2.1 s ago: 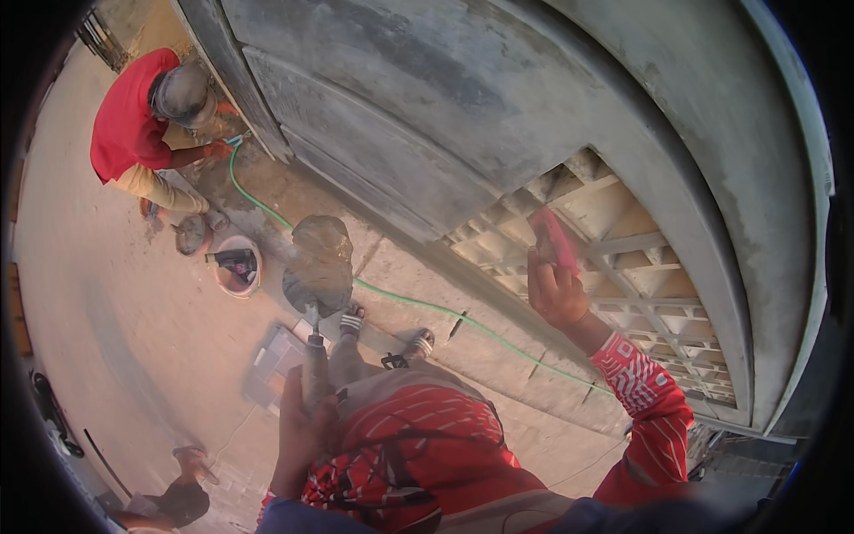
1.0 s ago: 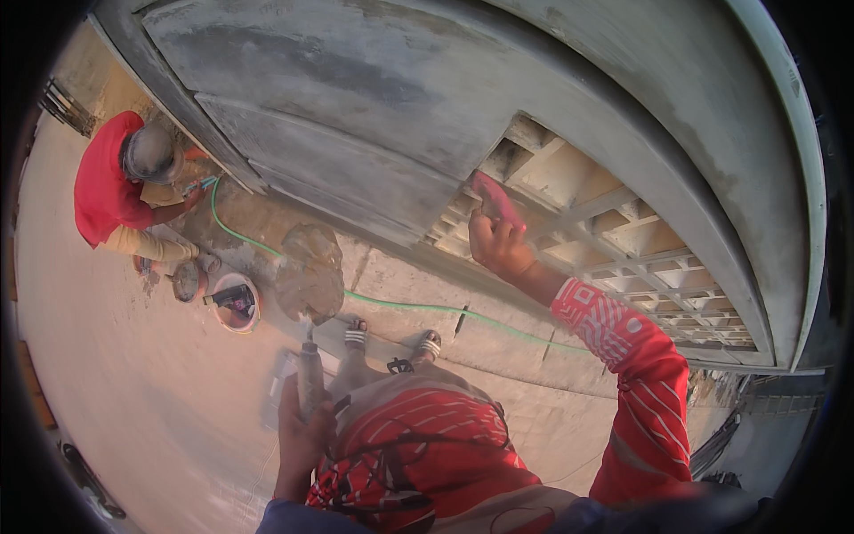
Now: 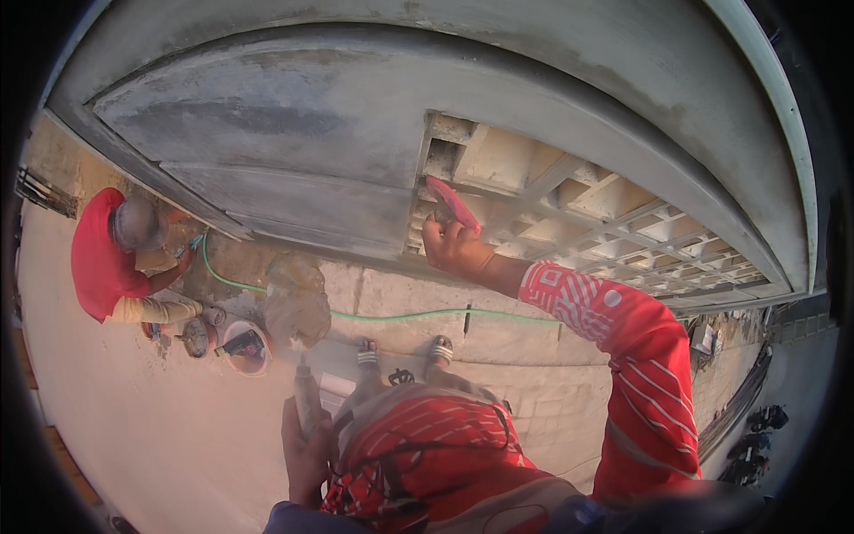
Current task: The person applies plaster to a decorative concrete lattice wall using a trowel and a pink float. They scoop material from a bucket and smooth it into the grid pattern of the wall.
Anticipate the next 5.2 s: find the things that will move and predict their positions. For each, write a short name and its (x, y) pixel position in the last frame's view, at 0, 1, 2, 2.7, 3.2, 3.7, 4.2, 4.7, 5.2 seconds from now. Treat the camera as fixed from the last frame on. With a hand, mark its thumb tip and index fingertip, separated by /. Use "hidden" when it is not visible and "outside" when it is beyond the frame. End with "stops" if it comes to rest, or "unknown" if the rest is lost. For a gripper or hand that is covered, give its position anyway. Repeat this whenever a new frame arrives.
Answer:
pink plastering float: (454, 207) (511, 339) hidden (479, 383) (455, 293) (457, 274) (448, 272) stops
metal trowel loaded with plaster: (299, 326) (355, 327) (386, 349) (416, 318) hidden hidden hidden hidden hidden
left hand: (329, 418)/(313, 406) (367, 405)/(359, 394) (365, 387)/(360, 371) (411, 347)/(405, 335) (419, 303)/(414, 293) (410, 297)/(409, 286) (400, 295)/(400, 285) stops
right hand: (457, 229)/(445, 216) (513, 347)/(501, 347) (450, 413)/(470, 393) (475, 393)/(473, 390) (458, 298)/(456, 283) (462, 284)/(460, 263) (458, 278)/(451, 263) stops

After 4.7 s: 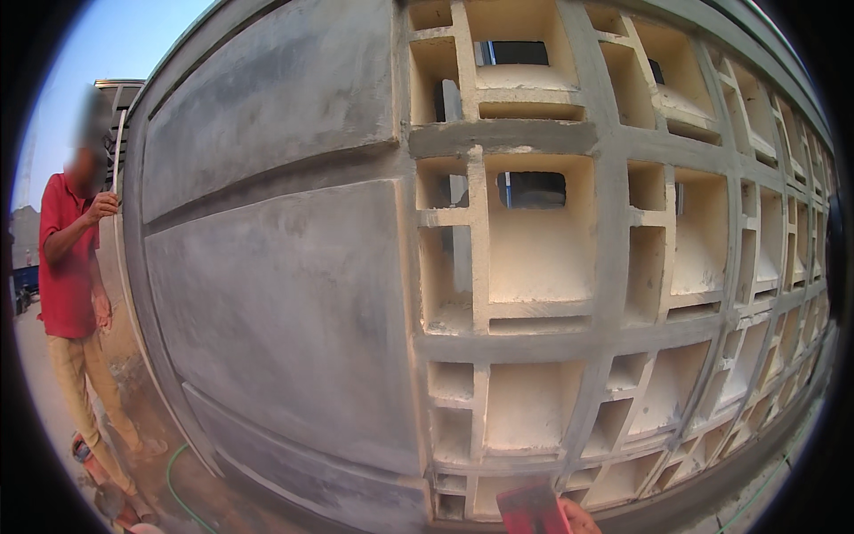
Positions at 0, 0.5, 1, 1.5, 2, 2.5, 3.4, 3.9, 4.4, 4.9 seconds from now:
pink plastering float: (532, 514) (525, 517) (508, 522) (493, 521) outside outside outside outside (621, 510) outside
right hand: (572, 513)/(537, 497) (566, 521)/(533, 510) (540, 532)/(517, 518) (525, 533)/(500, 523) outside outside outside outside (643, 499)/(627, 490) outside

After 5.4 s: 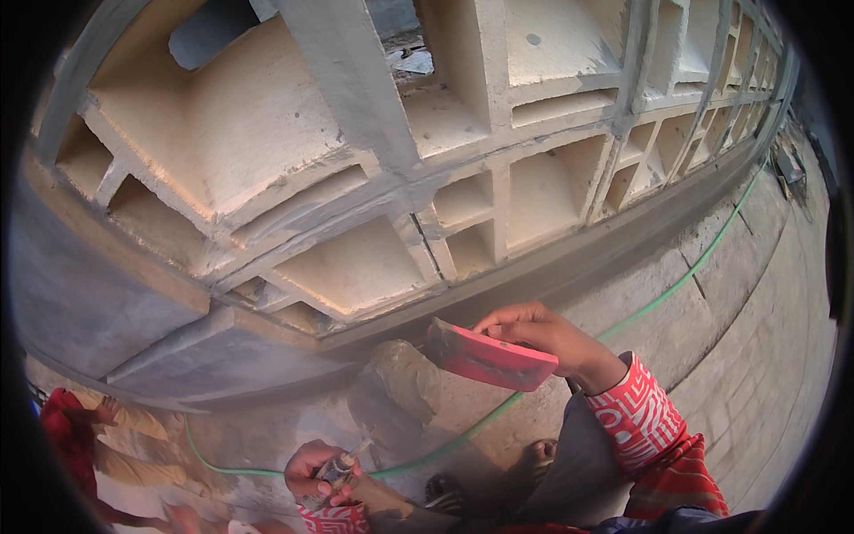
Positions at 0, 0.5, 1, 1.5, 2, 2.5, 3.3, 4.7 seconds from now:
pink plastering float: (491, 356) (473, 382) (479, 376) (479, 368) (513, 371) (511, 383) (528, 394) (550, 240)
metal trowel loaded with plaster: (384, 411) (369, 396) (378, 390) (376, 380) (393, 376) (420, 381) (406, 370) (455, 384)
left hand: (325, 490)/(355, 472) (318, 489)/(351, 470) (324, 485)/(358, 466) (332, 480)/(358, 456) (373, 486)/(394, 450) (423, 486)/(425, 444) (404, 474)/(417, 443) (424, 474)/(441, 459)
right hand: (493, 334)/(469, 340) (474, 364)/(440, 362) (478, 355)/(449, 354) (478, 350)/(452, 353) (521, 353)/(503, 347) (522, 366)/(512, 354) (529, 369)/(501, 368) (562, 262)/(570, 217)

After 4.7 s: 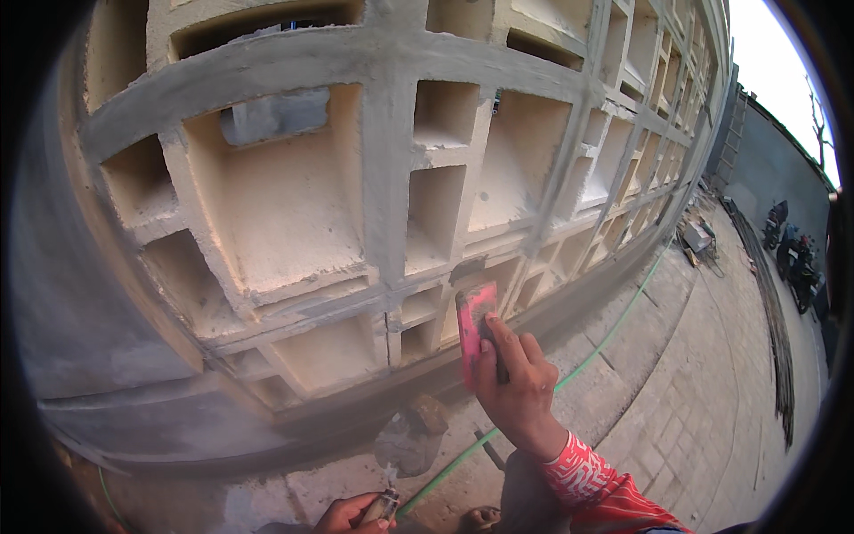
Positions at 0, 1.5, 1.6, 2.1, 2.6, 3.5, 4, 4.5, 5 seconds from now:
pink plastering float: (479, 331) (432, 335) (437, 332) (442, 334) (460, 322) (489, 422) (453, 443) (457, 432) (464, 437)
metal trowel loaded with plaster: (404, 449) (405, 451) (404, 449) (407, 450) (404, 450) (395, 440) (387, 446) (375, 441) (381, 442)
right hand: (488, 346)/(493, 314) (434, 359)/(439, 319) (443, 355)/(450, 317) (450, 348)/(452, 312) (458, 341)/(465, 305) (495, 429)/(492, 407) (460, 449)/(453, 429) (462, 445)/(460, 423) (477, 439)/(469, 423)

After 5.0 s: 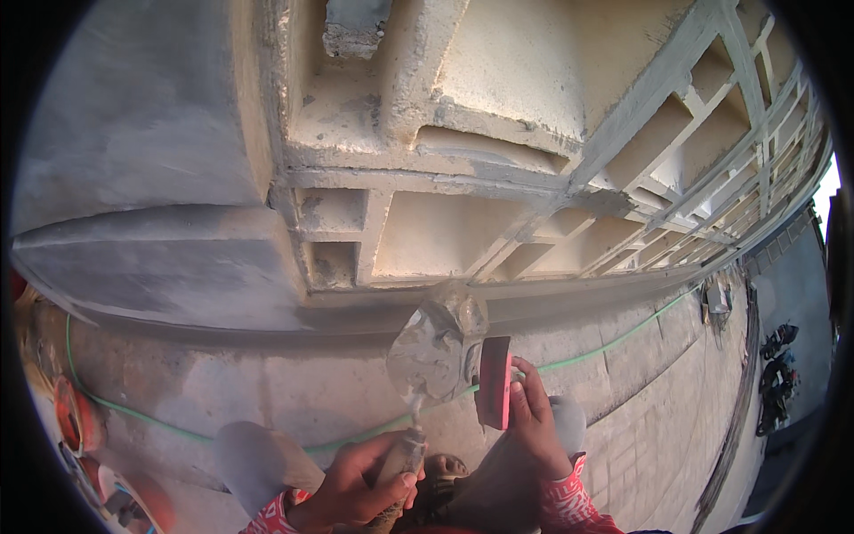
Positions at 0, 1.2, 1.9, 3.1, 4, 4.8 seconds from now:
pink plastering float: (495, 382) (485, 404) (581, 413) (549, 250) (543, 258) (568, 271)
metal trowel loaded with plaster: (427, 363) (430, 374) (461, 389) (454, 392) (456, 388) (462, 385)
left hand: (413, 477)/(425, 452) (426, 469)/(429, 444) (425, 484)/(431, 477) (428, 481)/(431, 473) (426, 478)/(431, 463) (432, 477)/(436, 467)
right hand: (508, 389)/(505, 368) (501, 399)/(489, 383) (574, 384)/(558, 391) (541, 282)/(566, 244) (529, 280)/(557, 249) (557, 286)/(582, 255)

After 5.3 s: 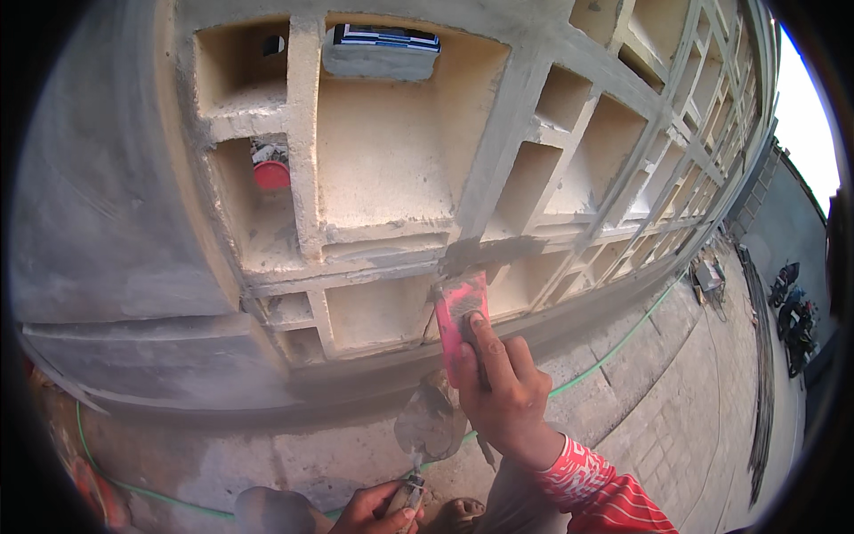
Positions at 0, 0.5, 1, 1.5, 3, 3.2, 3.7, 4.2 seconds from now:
pink plastering float: (464, 323) (465, 306) (530, 430) (512, 432) (448, 323) (439, 312) (432, 313) (448, 322)
metal trowel loaded with plaster: (427, 431) (428, 431) (431, 432) (437, 435) (408, 431) stops
left hand: (418, 511)/(421, 506) (416, 509)/(418, 502) (418, 517)/(429, 502) (423, 523)/(432, 511) (407, 507)/(412, 504) (400, 510)/(406, 501) stops
right hand: (468, 347)/(480, 309) (461, 338)/(476, 301) (552, 418)/(536, 407) (529, 426)/(527, 410) (456, 351)/(469, 330) (438, 331)/(454, 313) (433, 340)/(445, 318) (447, 339)/(462, 322)

